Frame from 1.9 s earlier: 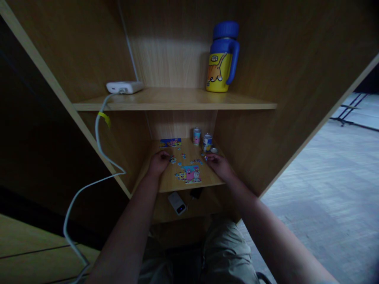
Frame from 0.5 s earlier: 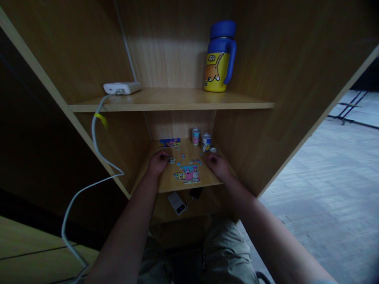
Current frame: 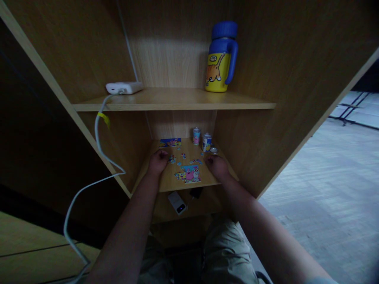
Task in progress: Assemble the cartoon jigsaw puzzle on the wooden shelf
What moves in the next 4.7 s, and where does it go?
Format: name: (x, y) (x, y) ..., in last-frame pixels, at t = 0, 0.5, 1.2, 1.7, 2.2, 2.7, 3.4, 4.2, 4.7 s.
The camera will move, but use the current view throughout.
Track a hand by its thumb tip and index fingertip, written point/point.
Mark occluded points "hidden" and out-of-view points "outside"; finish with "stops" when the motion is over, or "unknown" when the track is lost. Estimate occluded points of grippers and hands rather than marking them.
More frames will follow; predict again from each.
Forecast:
right hand: (205, 160)/(205, 162) (206, 160)/(206, 160) (197, 161)/(199, 161) (197, 160)/(200, 161) (198, 159)/(201, 160) (198, 159)/(203, 160) (199, 158)/(205, 160) stops

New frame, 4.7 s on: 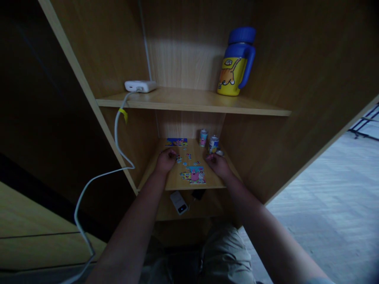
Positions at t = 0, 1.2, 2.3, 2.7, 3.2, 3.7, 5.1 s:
small blue cartoon puzzle piece: (206, 159) (192, 157) (189, 158) (188, 158) (189, 161) (187, 163) (186, 168)
left hand: (175, 155)/(176, 156) (187, 160)/(196, 156) (188, 162)/(187, 162) (184, 160)/(185, 162) (190, 160)/(191, 160) (187, 162)/(187, 164) (186, 170)/(186, 170)
right hand: (208, 160)/(208, 160) (193, 156)/(198, 155) (189, 158)/(192, 156) (189, 157)/(192, 157) (189, 156)/(192, 157) (193, 153)/(195, 154) (192, 156)/(193, 157)

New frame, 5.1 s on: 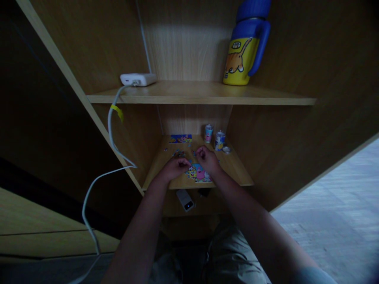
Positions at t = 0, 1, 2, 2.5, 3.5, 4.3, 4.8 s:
left hand: (191, 168)/(190, 168) (192, 169)/(191, 168) (193, 170)/(190, 169) (193, 168)/(189, 167) (184, 159)/(185, 161) (181, 159)/(179, 161) (183, 159)/(180, 163)
right hand: (196, 153)/(198, 154) (195, 155)/(196, 156) (195, 155)/(196, 156) (195, 155)/(196, 156) (203, 147)/(200, 153) (196, 157)/(193, 157) (195, 157)/(196, 156)

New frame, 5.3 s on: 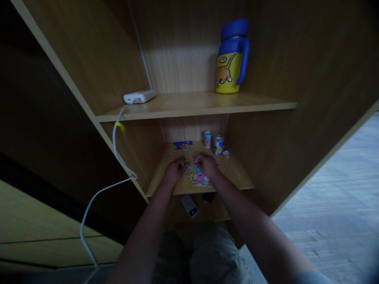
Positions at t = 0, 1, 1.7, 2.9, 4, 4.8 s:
small multicolored puzzle piece: (195, 159) (190, 164) stops
right hand: (197, 164)/(196, 162) (190, 165)/(192, 161) (190, 167)/(192, 163) (190, 167)/(192, 165) (189, 168)/(192, 165) (189, 170)/(192, 164)

